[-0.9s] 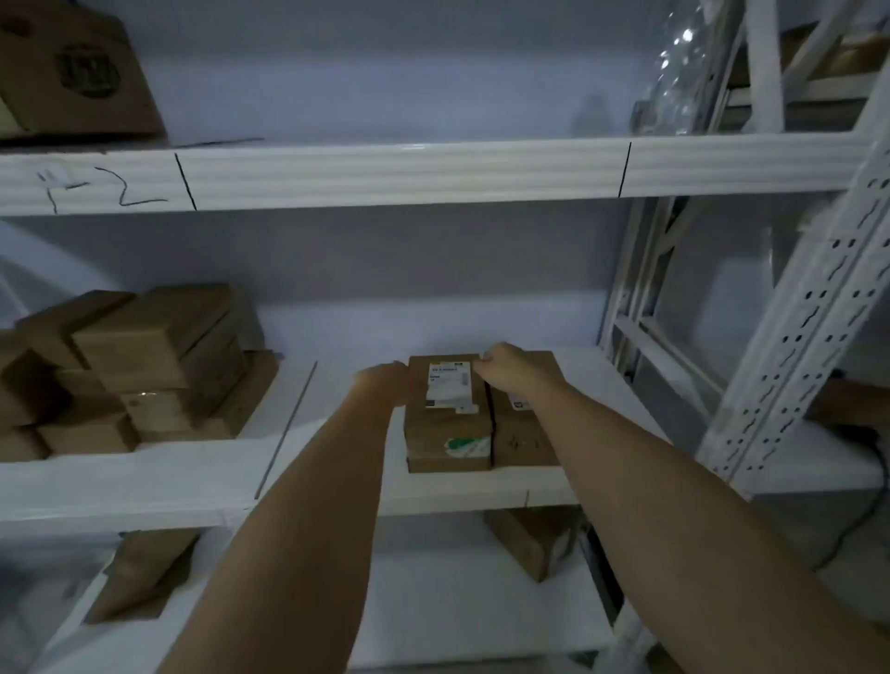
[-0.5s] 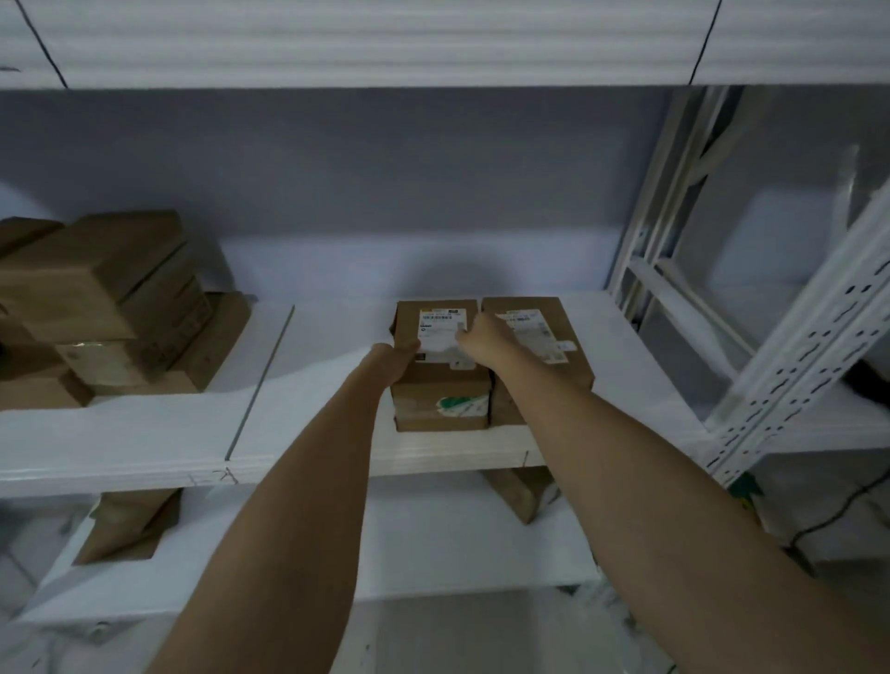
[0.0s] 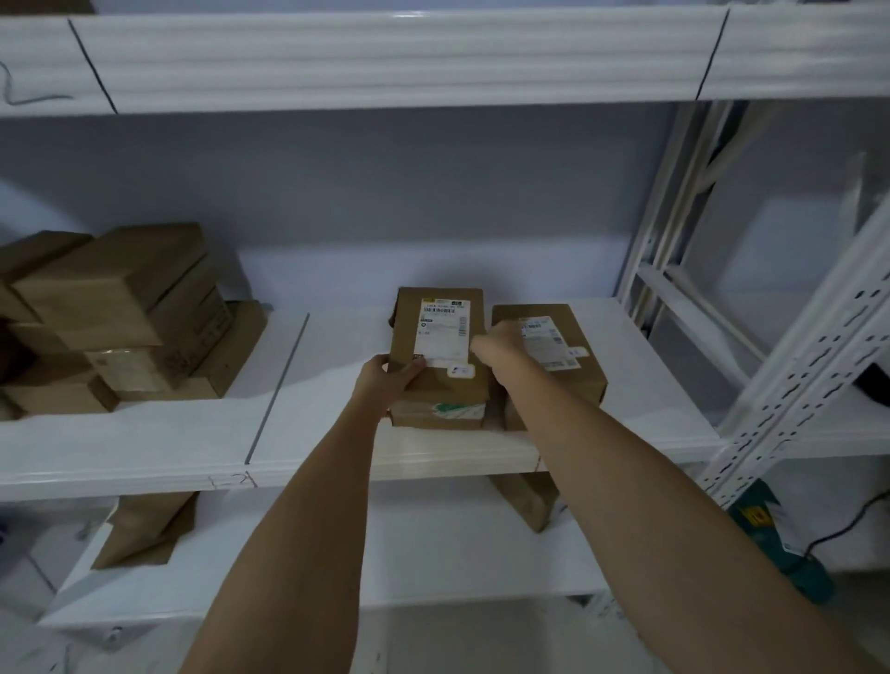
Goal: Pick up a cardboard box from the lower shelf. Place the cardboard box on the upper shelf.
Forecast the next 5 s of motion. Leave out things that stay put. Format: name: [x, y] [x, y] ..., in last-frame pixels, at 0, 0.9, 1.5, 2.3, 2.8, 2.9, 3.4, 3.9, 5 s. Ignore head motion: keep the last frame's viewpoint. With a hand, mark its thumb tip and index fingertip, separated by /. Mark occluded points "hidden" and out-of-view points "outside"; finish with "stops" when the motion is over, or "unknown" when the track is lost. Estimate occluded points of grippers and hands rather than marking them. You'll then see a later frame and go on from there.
cardboard box with green-striped tape: [438, 354] [395, 358] [60, 429] outside outside outside outside outside outside
left hand: [425, 355]/[401, 359] [382, 413]/[342, 371] [51, 522]/outside outside outside outside outside outside [45, 361]/[60, 361]
right hand: [478, 347]/[477, 341] [437, 388]/[450, 335] [147, 454]/[160, 374] outside outside outside outside outside [173, 391]/[208, 391]

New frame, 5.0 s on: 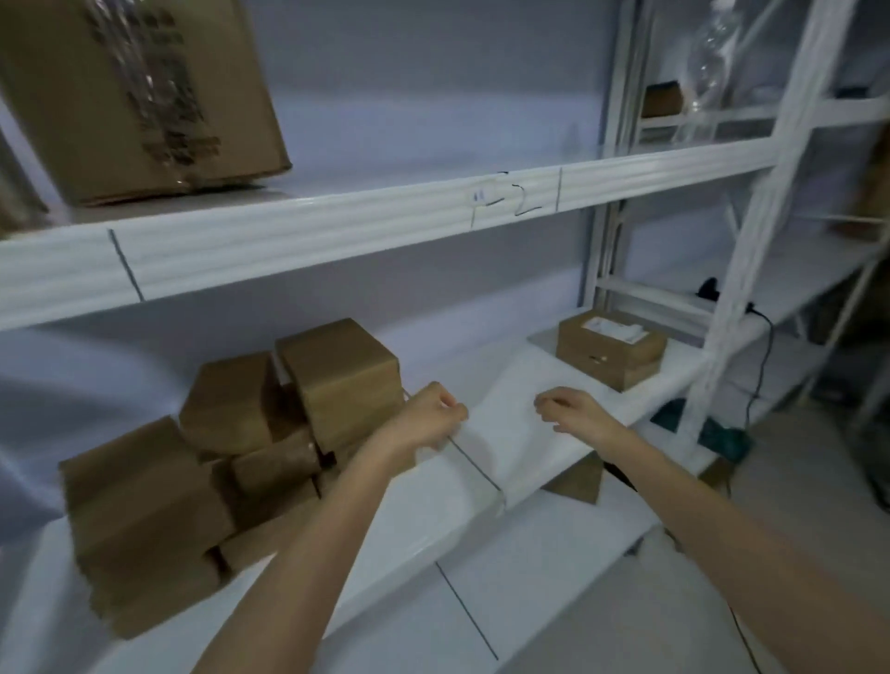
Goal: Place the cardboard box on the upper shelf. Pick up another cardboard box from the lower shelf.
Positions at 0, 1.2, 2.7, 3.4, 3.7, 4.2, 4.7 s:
brown cardboard box with white label: [610, 347] [610, 347] [615, 314] [549, 360] [526, 382] [507, 180] [422, 12]
left hand: [466, 409]/[461, 412] [609, 332]/[580, 349] [636, 315]/[594, 309] [587, 373]/[529, 356] [573, 404]/[504, 378] [611, 194]/[443, 110] [414, 39]/outside
right hand: [535, 405]/[532, 406] [668, 320]/[669, 325] [660, 307]/[642, 295] [611, 348]/[579, 325] [602, 370]/[561, 340] [620, 209]/[558, 153] [503, 67]/[492, 1]

